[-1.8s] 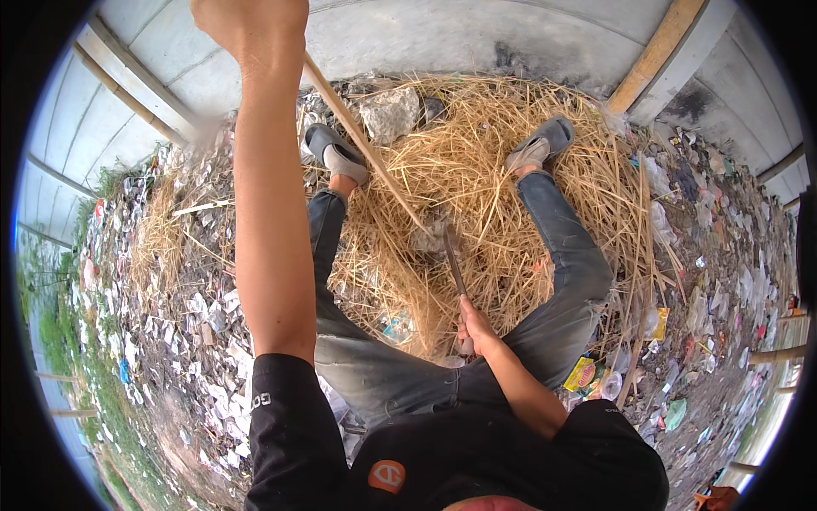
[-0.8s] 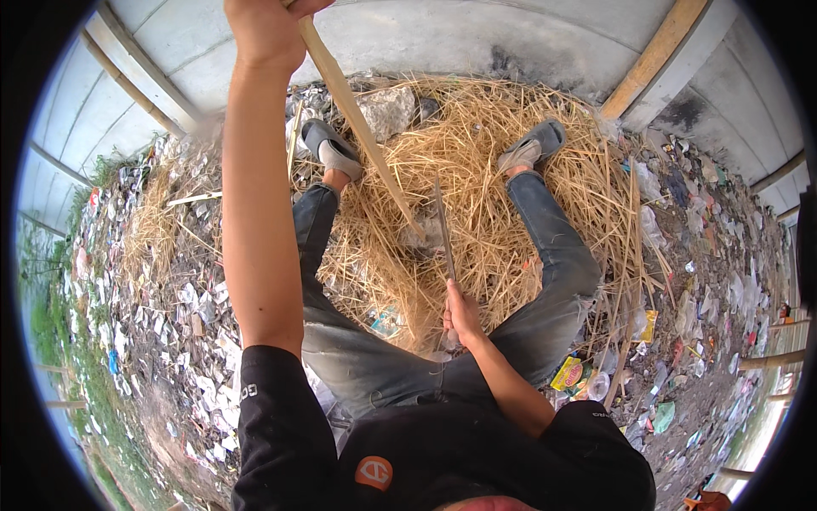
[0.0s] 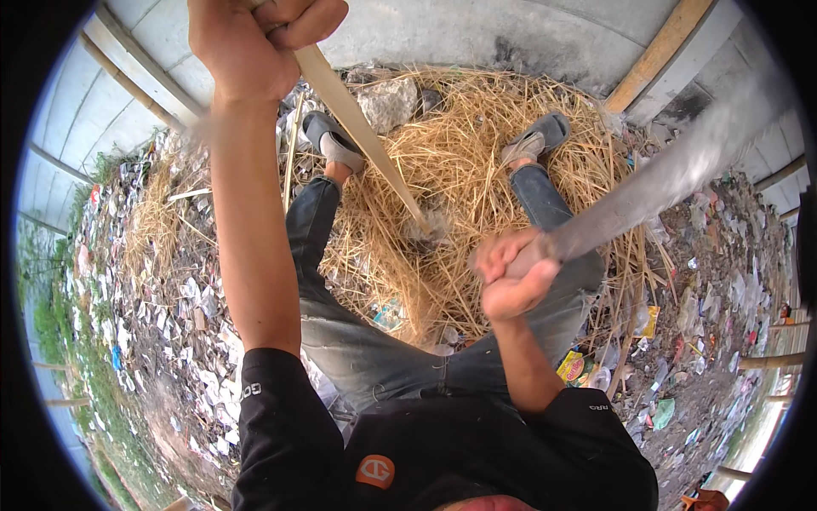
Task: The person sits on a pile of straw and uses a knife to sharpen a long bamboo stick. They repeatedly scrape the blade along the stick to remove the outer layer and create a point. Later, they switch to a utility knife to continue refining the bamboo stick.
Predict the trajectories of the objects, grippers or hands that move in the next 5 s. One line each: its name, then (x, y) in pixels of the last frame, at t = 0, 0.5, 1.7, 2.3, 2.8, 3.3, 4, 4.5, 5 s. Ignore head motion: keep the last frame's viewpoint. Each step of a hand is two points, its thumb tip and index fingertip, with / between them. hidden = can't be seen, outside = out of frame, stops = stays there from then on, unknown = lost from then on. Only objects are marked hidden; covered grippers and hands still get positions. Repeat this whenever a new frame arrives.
long split bamboo stick: (342, 105) (313, 106) (360, 93) (342, 90) (346, 87) (368, 79) (331, 101) (345, 66) (393, 48)
long steel machete: (638, 198) (489, 207) (452, 235) (575, 169) (546, 138) (471, 224) (457, 263) (452, 228) (461, 238)
right hand: (534, 253)/(495, 264) (486, 256)/(484, 281) (458, 276)/(462, 303) (502, 259)/(481, 275) (537, 215)/(510, 245) (475, 266)/(470, 294) (459, 278)/(454, 297) (460, 261)/(455, 285) (482, 282)/(471, 313)

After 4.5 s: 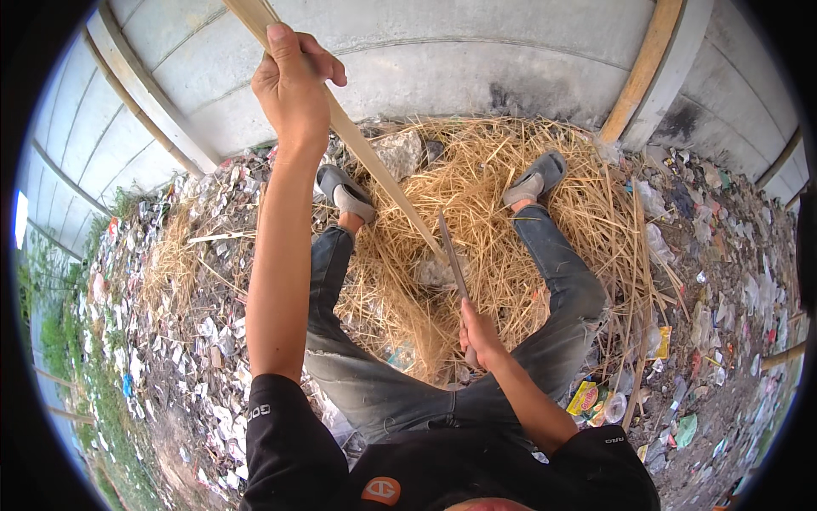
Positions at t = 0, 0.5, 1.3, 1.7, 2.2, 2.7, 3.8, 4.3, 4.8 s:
long split bamboo stick: (347, 132) (386, 113) (379, 86) (395, 106) (395, 118) (387, 103) (345, 108) (376, 82) (389, 89)
long steel machete: (456, 271) (460, 277) (486, 172) (455, 213) (446, 234) (598, 136) (509, 138) (492, 157) (660, 154)
left hand: (275, 25)/(315, 51) outside outside outside outside outside outside outside outside
right hand: (465, 301)/(462, 324) (481, 316)/(474, 346) (525, 254)/(498, 306) (500, 273)/(487, 317) (482, 275)/(478, 310) (588, 243)/(518, 273) (529, 207)/(508, 247) (541, 255)/(516, 311) (689, 251)/(614, 301)

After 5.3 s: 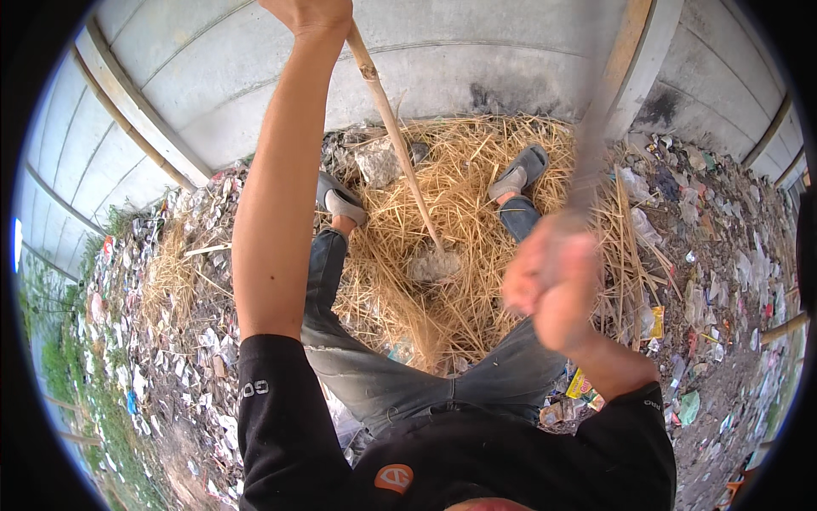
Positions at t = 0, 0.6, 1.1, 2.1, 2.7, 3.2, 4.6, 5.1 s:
long split bamboo stick: (379, 97) (401, 88) (412, 93) (397, 94) (356, 123) (298, 173) (509, 266) (489, 312)
long steel machete: (587, 147) (670, 184) (679, 171) (454, 273) (460, 275) (647, 314) (641, 343) (641, 343)
blue utility knife: hidden hidden hidden hidden hidden hidden (540, 364) (575, 332)
left hand: outside outside outside outside outside (139, 122)/(196, 75) (372, 321)/(391, 318) (412, 359)/(440, 368)
right hand: (604, 247)/(552, 279) (591, 237)/(546, 263) (643, 218)/(580, 241) (456, 290)/(459, 317) (465, 298)/(464, 322) (635, 313)/(633, 328) (534, 374)/(544, 374) (563, 333)/(556, 333)

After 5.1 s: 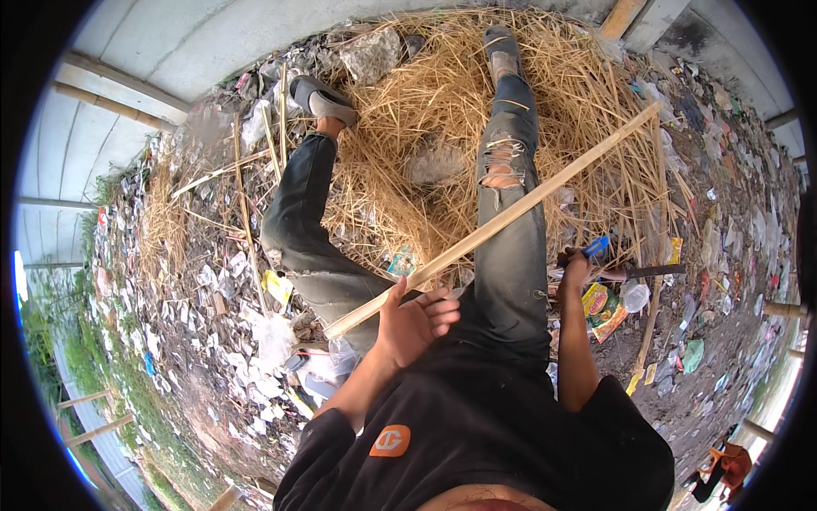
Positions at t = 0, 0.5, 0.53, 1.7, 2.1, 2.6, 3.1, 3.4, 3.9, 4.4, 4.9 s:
long split bamboo stick: (498, 222) (520, 203) (520, 197) (264, 101) (296, 80) (288, 32) outside (310, 35) (319, 68) (321, 94) (358, 99)
blue utility knife: (591, 249) (596, 173) (599, 164) (359, 132) (379, 97) (416, 29) (408, 21) (425, 35) (421, 47) (463, 52) (432, 112)
left hand: (409, 281)/(442, 288) (414, 306)/(405, 297) (416, 310)/(407, 304) (320, 240)/(333, 245) (330, 219)/(344, 224) (313, 204)/(330, 208) (274, 169)/(299, 171) (312, 109)/(336, 119) (320, 113)/(337, 122) (316, 154)/(327, 165) (357, 162)/(364, 180)
right hand: (578, 249)/(570, 247) (562, 142)/(574, 157) (563, 131)/(576, 149) (354, 143)/(360, 136) (396, 108)/(366, 72) (437, 43)/(403, 11) (430, 35)/(394, 14) (443, 47)/(408, 22) (458, 64)/(419, 31) (473, 49)/(458, 47) (415, 122)/(449, 138)

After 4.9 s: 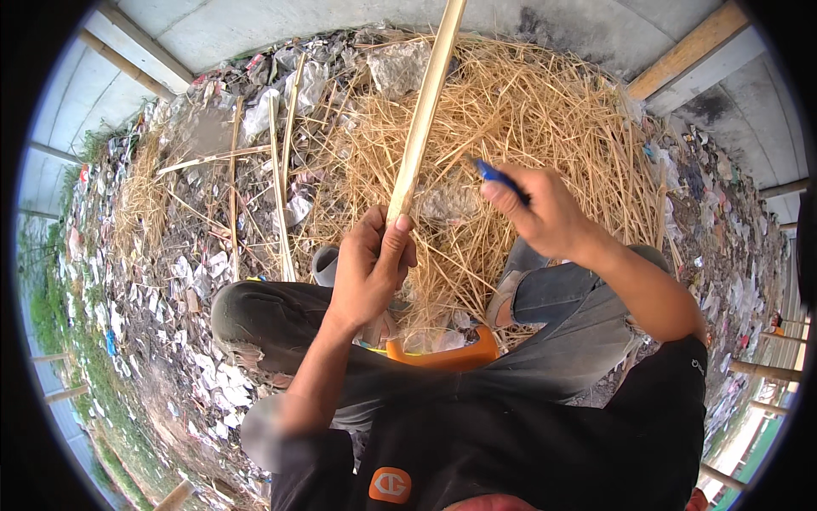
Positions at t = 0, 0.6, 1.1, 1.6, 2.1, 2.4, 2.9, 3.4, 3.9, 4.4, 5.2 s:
long split bamboo stick: (416, 141) (427, 142) (524, 217) (393, 126) (430, 130) (446, 164) (548, 236) (417, 151) (438, 150) (436, 157) (501, 262)
blue utility knife: (500, 181) (441, 213) (461, 190) (486, 164) (450, 242) (481, 150) (496, 160) (513, 171) (444, 268) (438, 260) (628, 70)
left hand: (404, 219)/(405, 238) (415, 227)/(409, 229) (409, 361)/(403, 349) (387, 260)/(383, 273) (415, 259)/(404, 270) (421, 291)/(410, 305) (418, 386)/(405, 380) (417, 294)/(413, 269) (418, 284)/(409, 258) (412, 290)/(392, 257) (382, 415)/(381, 392)
right hand: (485, 193)/(506, 211) (426, 227)/(470, 229) (571, 62)/(574, 97) (473, 182)/(487, 191) (440, 264)/(473, 249) (470, 166)/(503, 175) (627, 64)/(628, 103) (499, 181)/(521, 206) (437, 290)/(472, 272) (430, 281)/(467, 260) (613, 58)/(609, 88)

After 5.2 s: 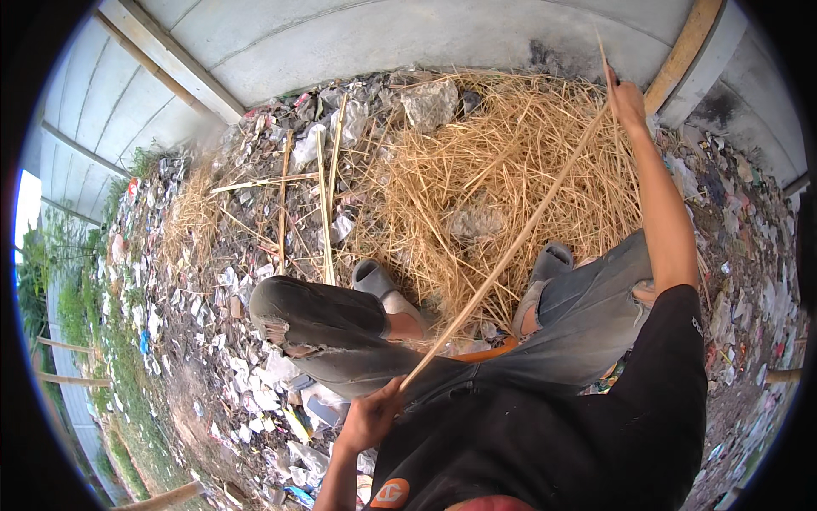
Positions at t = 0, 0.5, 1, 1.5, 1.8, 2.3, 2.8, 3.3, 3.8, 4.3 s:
long split bamboo stick: (511, 253) (454, 194) (460, 176) (429, 171) (421, 167) (423, 176) (464, 199) (498, 252) (377, 203) (392, 168)
blue utility knife: (611, 77) (554, 88) (519, 129) (462, 219) (442, 244) (444, 214) (486, 127) (588, 95) (533, 96) (426, 221)
left hand: (401, 394)/(402, 372) (425, 334)/(427, 323) (464, 296)/(451, 268) (436, 269)/(444, 285) (429, 256)/(440, 274) (439, 255)/(436, 268) (459, 309)/(457, 313) (410, 407)/(407, 406) (387, 306)/(390, 318) (407, 237)/(400, 244)
right hand: (595, 68)/(599, 97) (540, 85)/(560, 121) (469, 163)/(502, 153) (469, 233)/(486, 234) (461, 258)/(477, 254) (462, 213)/(476, 216) (500, 138)/(506, 147) (580, 108)/(583, 119) (538, 126)/(543, 127) (449, 225)/(458, 229)

